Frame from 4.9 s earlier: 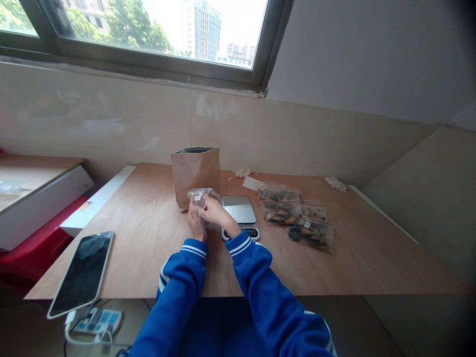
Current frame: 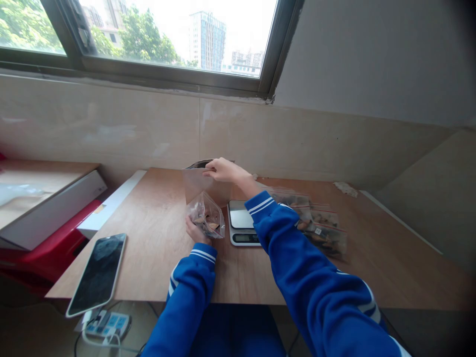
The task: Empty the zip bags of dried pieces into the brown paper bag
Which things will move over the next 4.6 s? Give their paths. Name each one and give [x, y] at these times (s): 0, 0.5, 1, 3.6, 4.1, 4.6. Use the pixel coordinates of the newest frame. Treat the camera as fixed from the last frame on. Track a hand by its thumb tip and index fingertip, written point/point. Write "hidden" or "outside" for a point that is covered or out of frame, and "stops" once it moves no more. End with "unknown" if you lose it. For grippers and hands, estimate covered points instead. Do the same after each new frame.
handful of dark dried pieces: hidden hidden hidden [209, 197] [210, 134] [206, 151]
right hand: [204, 175]/[212, 179] [215, 194]/[207, 199] [215, 237]/[202, 228] [207, 204]/[205, 200] [207, 137]/[206, 131] [202, 154]/[203, 149]

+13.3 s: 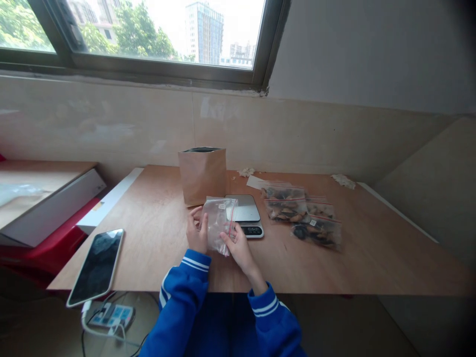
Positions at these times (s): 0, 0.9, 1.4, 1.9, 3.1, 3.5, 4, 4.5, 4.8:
clear zip bag with white label: [219, 224] [201, 225] [202, 229] stops
clear zip bag with red seal: [286, 210] [288, 212] [284, 221] [240, 254] [250, 241] [222, 217] [208, 210] [202, 210] [202, 209]
left hand: [207, 215]/[202, 209] [214, 226]/[209, 214] [230, 236]/[225, 219] [240, 239]/[234, 243] [220, 234]/[223, 243] [209, 212]/[226, 215] [200, 204]/[207, 200] [192, 206]/[199, 204] [189, 207]/[198, 202]
right hand: [221, 232]/[225, 225] [276, 219]/[275, 214] [295, 220]/[293, 219] [261, 237]/[257, 230] [277, 232]/[265, 232] [243, 213]/[246, 209] [198, 207]/[197, 200] [198, 209]/[199, 205] [202, 200]/[203, 199]

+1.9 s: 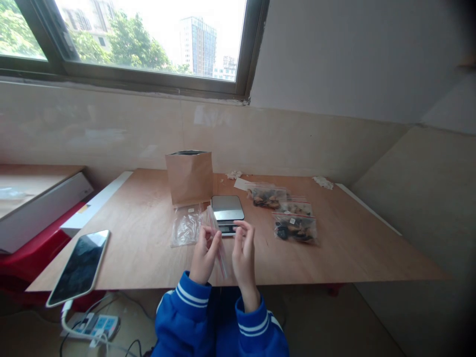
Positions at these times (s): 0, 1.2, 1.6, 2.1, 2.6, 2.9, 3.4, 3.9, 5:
clear zip bag with red seal: [216, 243] [226, 231] [205, 213] [193, 208] [188, 209] [188, 208] stops
handful of brown and black dried pieces: hidden hidden hidden hidden [189, 204] [194, 200] [205, 155] [190, 146] hidden
left hand: [220, 232]/[215, 237] [202, 228]/[205, 237] [194, 210]/[211, 214] [186, 204]/[194, 201] [180, 207]/[186, 205] [176, 208]/[186, 203] stops
right hand: [239, 230]/[237, 225] [252, 225]/[244, 226] [222, 209]/[225, 205] [184, 206]/[183, 200] [184, 208]/[185, 205] [188, 200]/[189, 198] [204, 144]/[204, 150] [186, 145]/[185, 142] [183, 154]/[183, 155]

